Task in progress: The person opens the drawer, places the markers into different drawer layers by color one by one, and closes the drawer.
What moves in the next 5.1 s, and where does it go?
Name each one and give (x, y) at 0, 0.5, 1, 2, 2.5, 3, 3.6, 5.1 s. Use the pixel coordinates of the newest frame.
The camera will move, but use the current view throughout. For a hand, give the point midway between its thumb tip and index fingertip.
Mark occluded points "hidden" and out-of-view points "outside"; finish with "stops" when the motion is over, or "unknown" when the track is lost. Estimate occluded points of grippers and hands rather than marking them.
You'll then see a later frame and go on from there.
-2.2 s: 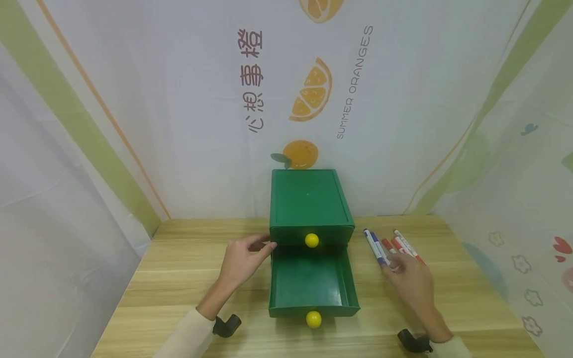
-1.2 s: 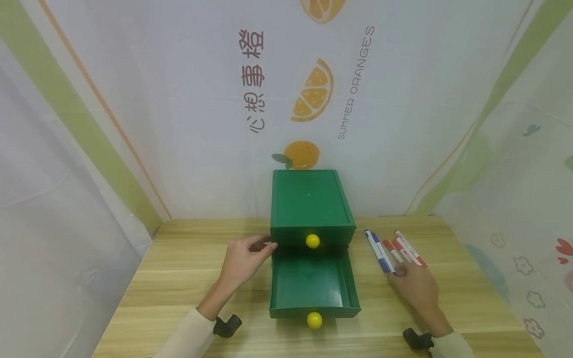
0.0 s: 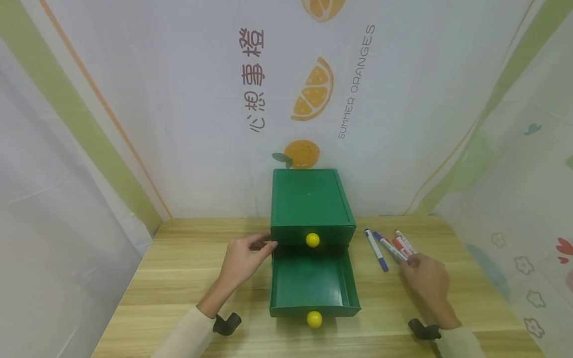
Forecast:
white marker with blue cap: (391, 249) (394, 249) (395, 244) (395, 253) (383, 268) (349, 267) (313, 270) (302, 282)
right hand: (404, 264) (407, 260) (410, 256) (417, 271) (409, 286) (372, 282) (331, 277) (316, 295)

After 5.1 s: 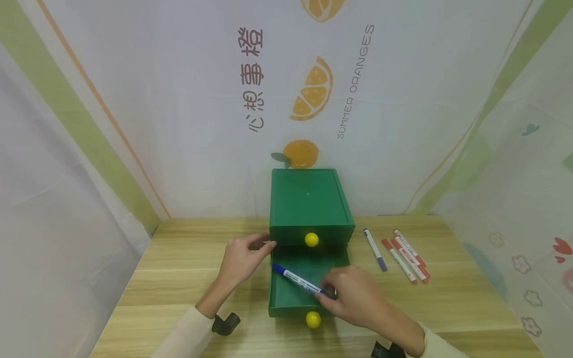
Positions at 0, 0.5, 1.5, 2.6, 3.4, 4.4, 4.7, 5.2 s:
right hand: (315, 295) (316, 294) (362, 256) (376, 265) (377, 267) (383, 262) (386, 262) (398, 266)

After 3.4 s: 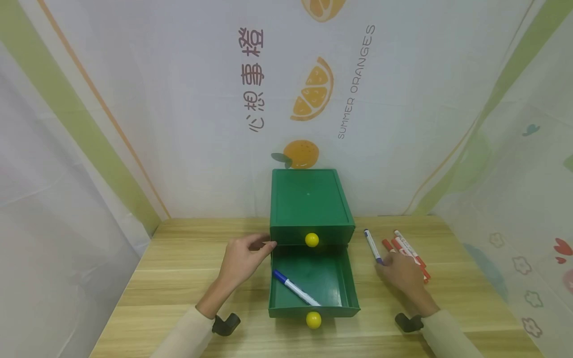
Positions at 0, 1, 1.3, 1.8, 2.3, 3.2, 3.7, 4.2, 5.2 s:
white marker with blue cap: (374, 250) (377, 246) (378, 246) (384, 249) (388, 258) (362, 266) (328, 268) (314, 272) (302, 277)
right hand: (377, 267) (383, 262) (386, 262) (398, 267) (405, 276) (380, 284) (346, 280) (328, 283) (318, 293)

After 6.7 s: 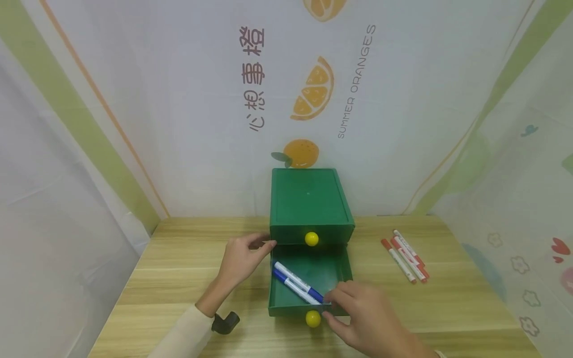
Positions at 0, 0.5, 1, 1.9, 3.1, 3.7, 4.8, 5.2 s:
green drawer with yellow knob: (312, 288) (312, 288) (312, 287) (310, 267) (309, 253) stops
right hand: (319, 313) (313, 325) (311, 321) (311, 284) (312, 265) (307, 280) (306, 282) (309, 288)

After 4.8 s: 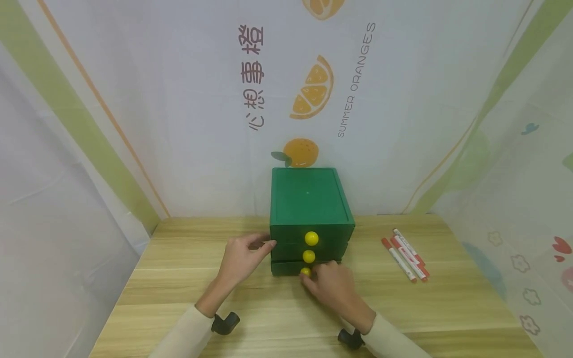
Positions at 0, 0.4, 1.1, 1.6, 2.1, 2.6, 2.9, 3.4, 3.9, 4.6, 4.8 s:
green drawer with yellow knob: (304, 267) (306, 272) (306, 274) (306, 278) (307, 279) (308, 282) (309, 287) (310, 293) stops
right hand: (307, 282) (309, 288) (308, 292) (312, 301) (335, 283) (338, 290) (340, 298) (337, 314) (308, 333) (305, 328) (306, 335)

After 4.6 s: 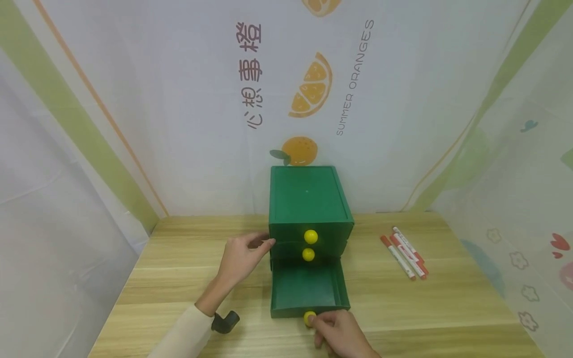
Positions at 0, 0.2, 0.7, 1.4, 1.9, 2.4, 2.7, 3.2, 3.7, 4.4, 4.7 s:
white marker with red cap: (397, 258) (397, 258) (397, 258) (397, 258) (397, 258) (397, 258) (397, 258) (397, 257) (393, 257) (379, 267) (367, 280)
left hand: (268, 239) (268, 239) (269, 239) (268, 239) (268, 239) (268, 240) (268, 240) (269, 240) (268, 239) (268, 249) (269, 255)
right hand: (304, 326) (305, 333) (307, 346) (328, 327) (360, 279) (394, 269) (403, 270) (403, 272) (401, 272) (391, 285) (381, 296)

